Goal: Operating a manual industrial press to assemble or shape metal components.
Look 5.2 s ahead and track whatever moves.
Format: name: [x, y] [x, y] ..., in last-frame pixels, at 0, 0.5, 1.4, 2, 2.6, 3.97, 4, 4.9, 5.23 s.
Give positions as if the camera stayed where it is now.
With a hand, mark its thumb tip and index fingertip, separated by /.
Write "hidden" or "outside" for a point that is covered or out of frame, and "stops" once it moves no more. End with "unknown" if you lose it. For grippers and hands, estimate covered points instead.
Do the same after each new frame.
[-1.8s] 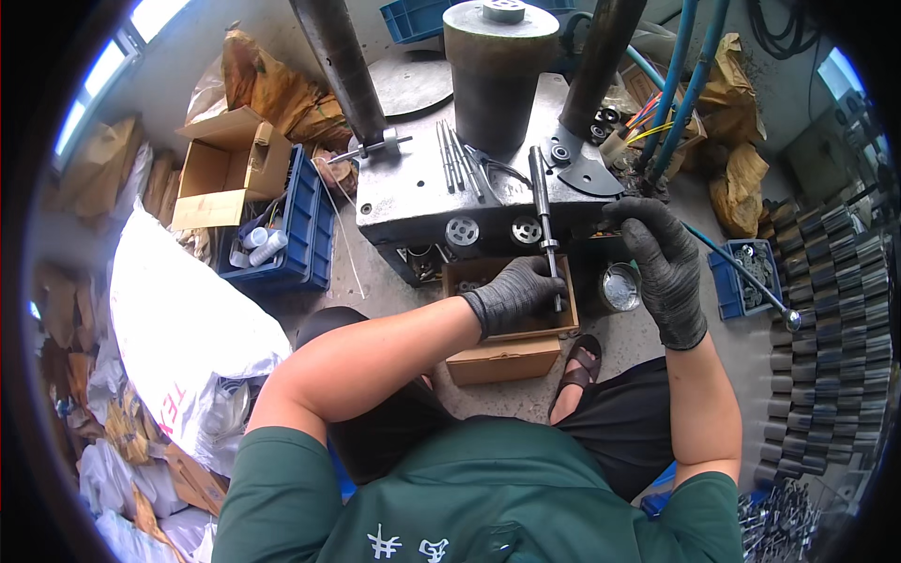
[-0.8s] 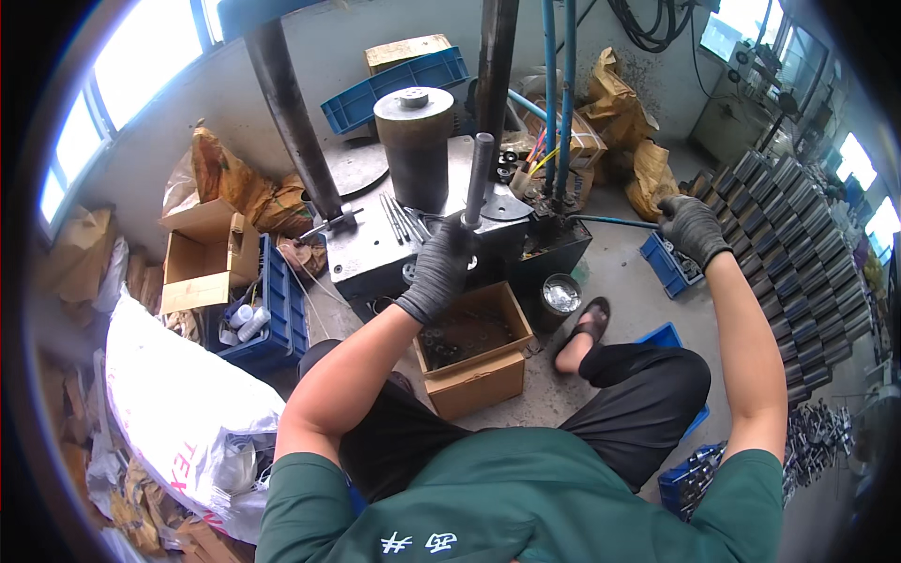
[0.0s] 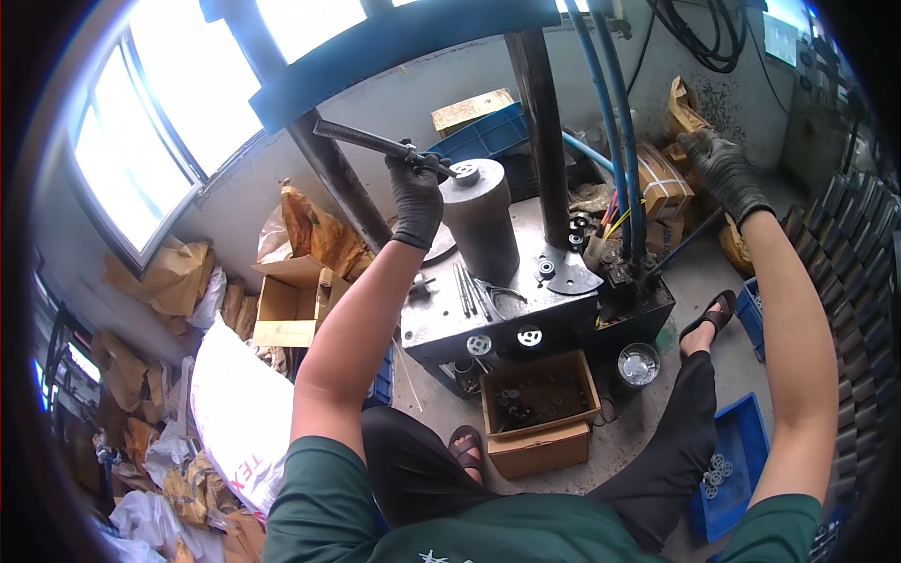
dark steel sleeve tube: [355, 137] [397, 98] [430, 81] [438, 87] [441, 94] [448, 121] [449, 122] [454, 131] [453, 129]
steel shaft with collar: [427, 163] [447, 152] [452, 139] [455, 134] [457, 136] [455, 139] [456, 140] hidden hidden
blue lever with ball knob: [690, 236] [694, 244] [672, 297] [679, 325] stops
left hand: [432, 158]/[413, 144] [446, 140]/[434, 131] [463, 140]/[456, 138] [464, 141]/[459, 142] [465, 142]/[461, 144] [467, 144]/[460, 143] [467, 145]/[460, 144] [475, 155]/[461, 145] [465, 140]/[461, 138]
right hand: [682, 137]/[701, 127] [682, 152]/[701, 154] [694, 334]/[698, 324] [703, 386]/[706, 383] [708, 385]/[707, 377] [711, 364]/[698, 347] [708, 376]/[696, 360] [703, 396]/[704, 389] [706, 381]/[702, 370]

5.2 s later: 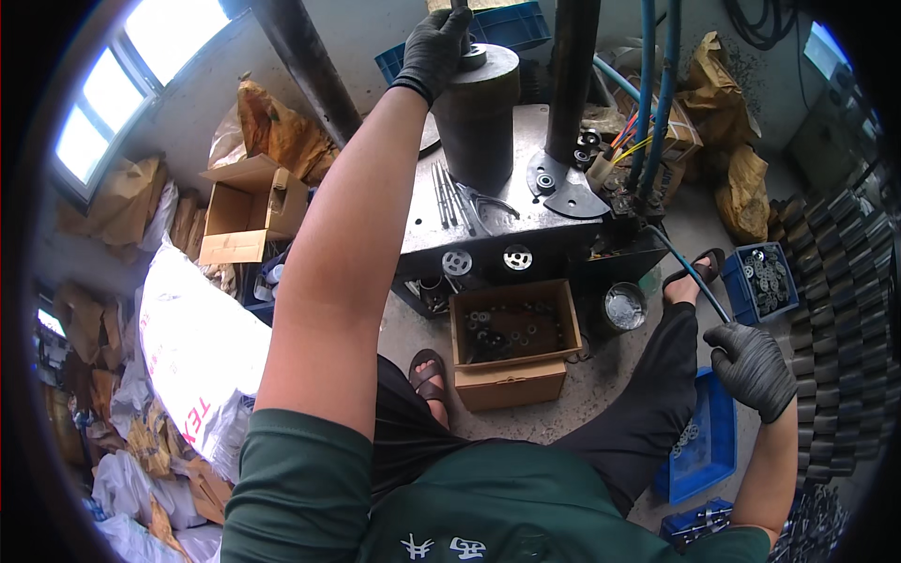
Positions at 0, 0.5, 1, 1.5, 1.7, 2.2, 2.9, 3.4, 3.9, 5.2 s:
dark steel sleeve tube: [460, 4] [459, 3] [458, 3] [456, 3] outside outside outside [453, 5] [524, 193] [521, 206]
steel shaft with collar: hidden hidden hidden hidden hidden hidden hidden hidden [544, 285] [388, 200]
round metal gear with holes: [473, 56] [473, 56] [473, 56] [473, 56] [473, 56] [473, 56] [473, 56] [470, 53] [549, 293] [411, 204]
blue lever with ball knob: [697, 277] [696, 269] [699, 275] [695, 266] [705, 252] [690, 194] [689, 193] [693, 246] [725, 259] [725, 259]
left hand: [474, 19]/[468, 17] [468, 15]/[471, 26] [468, 18]/[471, 30] [467, 18]/[469, 32] [450, 14]/[456, 14] [428, 12]/[436, 10] [443, 7]/[450, 9] [472, 30]/[473, 20] [534, 222]/[551, 249] [373, 193]/[372, 195]
right hand: [718, 353]/[713, 338] [725, 344]/[719, 323] [722, 349]/[714, 332] [729, 335]/[719, 318] [756, 261]/[752, 243] [773, 111]/[767, 113] [767, 101]/[767, 109] [726, 301]/[726, 276] [571, 332]/[566, 323] [572, 353]/[568, 335]

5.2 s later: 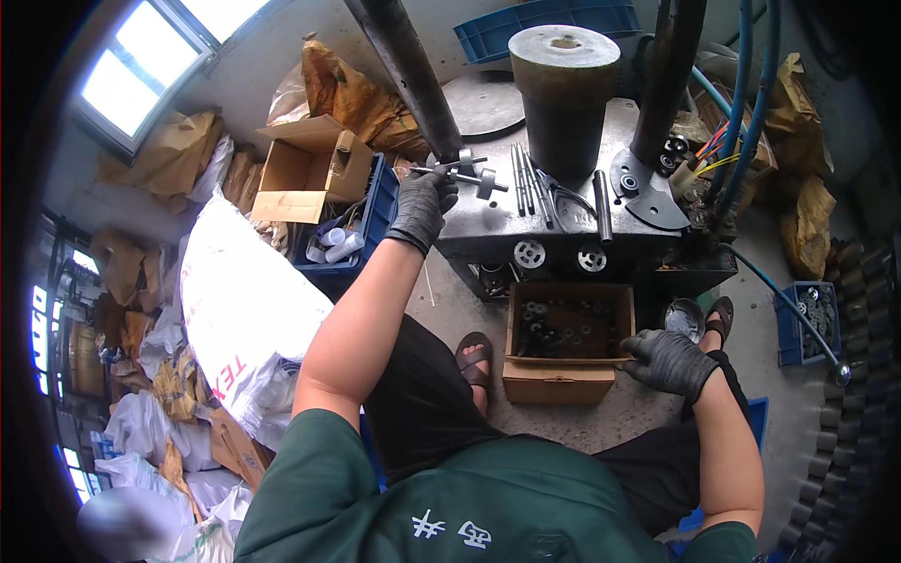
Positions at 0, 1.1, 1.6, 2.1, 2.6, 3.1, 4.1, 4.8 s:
steel shaft with collar: [462, 177] [478, 159] [481, 179] [486, 180] [448, 186] stops
left hand: [446, 168]/[444, 169] [478, 169]/[464, 171] [483, 191]/[460, 173] [486, 171]/[460, 154] [527, 221]/[535, 201] [524, 217]/[528, 203] [517, 216]/[517, 203] [531, 219]/[529, 210]
right hand: [629, 366]/[627, 347] [620, 372]/[620, 356] [621, 369]/[618, 351] [631, 317]/[625, 305] [585, 334]/[582, 320] [549, 333]/[544, 306] [573, 343]/[567, 320] [573, 328]/[568, 308]

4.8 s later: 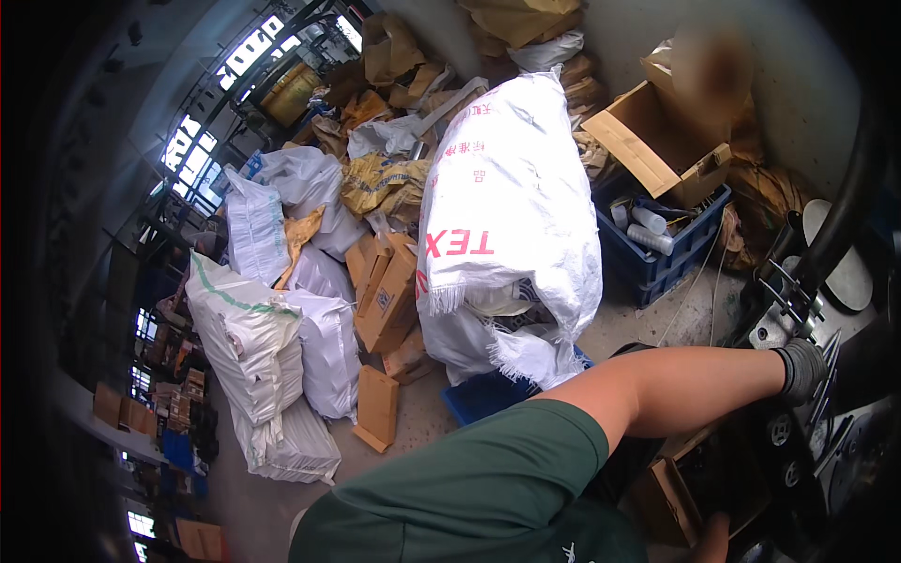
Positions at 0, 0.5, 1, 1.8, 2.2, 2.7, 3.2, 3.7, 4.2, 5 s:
thin steel shaft: hidden hidden hidden [826, 385] [829, 414] [830, 461] [775, 553] [777, 552] stops
left hand: [795, 393]/[799, 382] [797, 394]/[803, 382] [796, 396]/[807, 381] [821, 373]/[831, 365] [840, 384]/[847, 363] [814, 488]/[822, 474] outside/[743, 555] [739, 561]/[743, 551] [737, 558]/[744, 549] [737, 554]/[745, 546]
right hand: [710, 477]/[724, 458] [712, 478]/[725, 460] [714, 481]/[726, 463] [827, 486]/[837, 473] [850, 469]/[857, 462] [812, 546]/[822, 536] [800, 538]/[813, 522] [800, 542]/[815, 525] [800, 543]/[816, 527] [803, 540]/[805, 519]

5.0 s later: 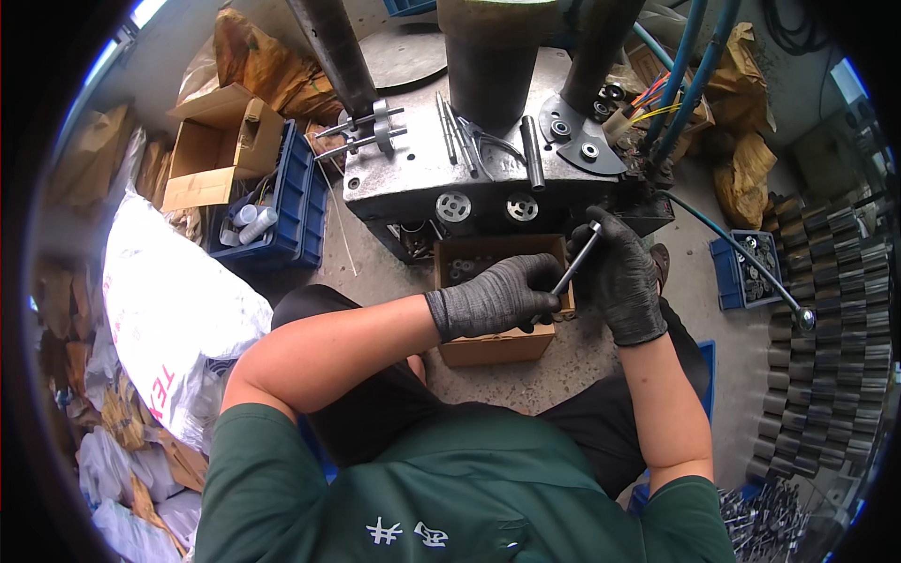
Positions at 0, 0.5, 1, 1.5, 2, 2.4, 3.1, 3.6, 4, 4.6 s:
dark steel sleeve tube: [532, 152] [532, 152] [532, 152] [532, 152] [532, 152] [532, 152] [552, 153] [550, 153] [543, 152] [462, 7]
blue lever with ball knob: [742, 251] [742, 251] [742, 251] [742, 251] [742, 251] [742, 251] [742, 251] [742, 251] [729, 240] [754, 189]
thin steel shaft: [576, 262] [577, 242] [573, 135] [593, 141] [535, 107] [568, 192] [568, 230] [559, 215] [548, 215] [489, 95]
small steel ring: [595, 225] [575, 237] [573, 142] [588, 148] [538, 117] [564, 182] [567, 225] [555, 200] [544, 187] [486, 68]
round metal gear with holes: [452, 207] [452, 207] [452, 207] [452, 238] [572, 65] outside outside outside stops
left hand: [558, 306]/[561, 291] [556, 291]/[559, 275] [556, 207]/[555, 187] [571, 213]/[558, 187] [544, 193]/[550, 152] [582, 236]/[589, 224] [586, 272]/[592, 274] [574, 236]/[577, 234] [556, 220]/[556, 222] [497, 108]/[489, 52]
right hand: [609, 221]/[586, 212] [590, 230]/[564, 218] [522, 242]/[500, 230] [494, 247]/[477, 241] [589, 91]/[574, 68] outside outside [614, 29]/[628, 38] [777, 272]/[781, 256] [790, 115]/[809, 94]

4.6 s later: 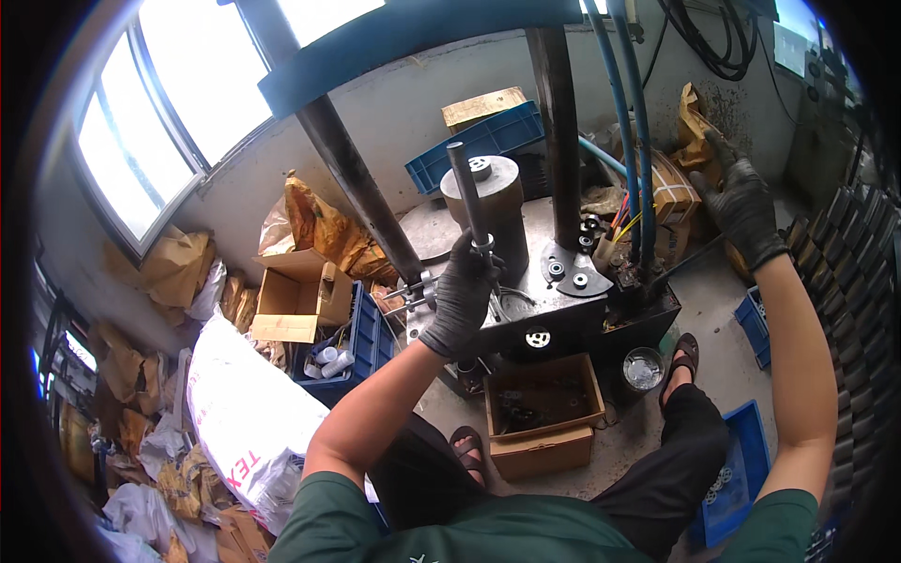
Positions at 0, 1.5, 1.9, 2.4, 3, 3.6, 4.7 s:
dark steel sleeve tube: [466, 190] [447, 82] [454, 83] [459, 77] [459, 80] [459, 91] [463, 108]
blue lever with ball knob: [693, 255] [684, 303] [674, 300] [685, 326] [685, 326] [685, 326] [699, 255]
thin steel shaft: [489, 263] [468, 140] [470, 132] [472, 129] [469, 127] [469, 129] [470, 135]
small steel ring: [483, 245] [461, 114] [464, 114] [467, 114] [465, 115] [465, 116] [466, 125]
left hand: [496, 270]/[482, 233] [475, 132]/[463, 118] [475, 136]/[473, 133] [476, 136]/[475, 132] [477, 134]/[475, 135] [476, 134]/[476, 141] [481, 140]/[479, 138]
right hand: [698, 174]/[709, 139] [712, 318]/[717, 291] [701, 338]/[701, 319] [710, 390]/[718, 386] [710, 385]/[722, 382] [710, 380]/[722, 381] [717, 174]/[721, 165]

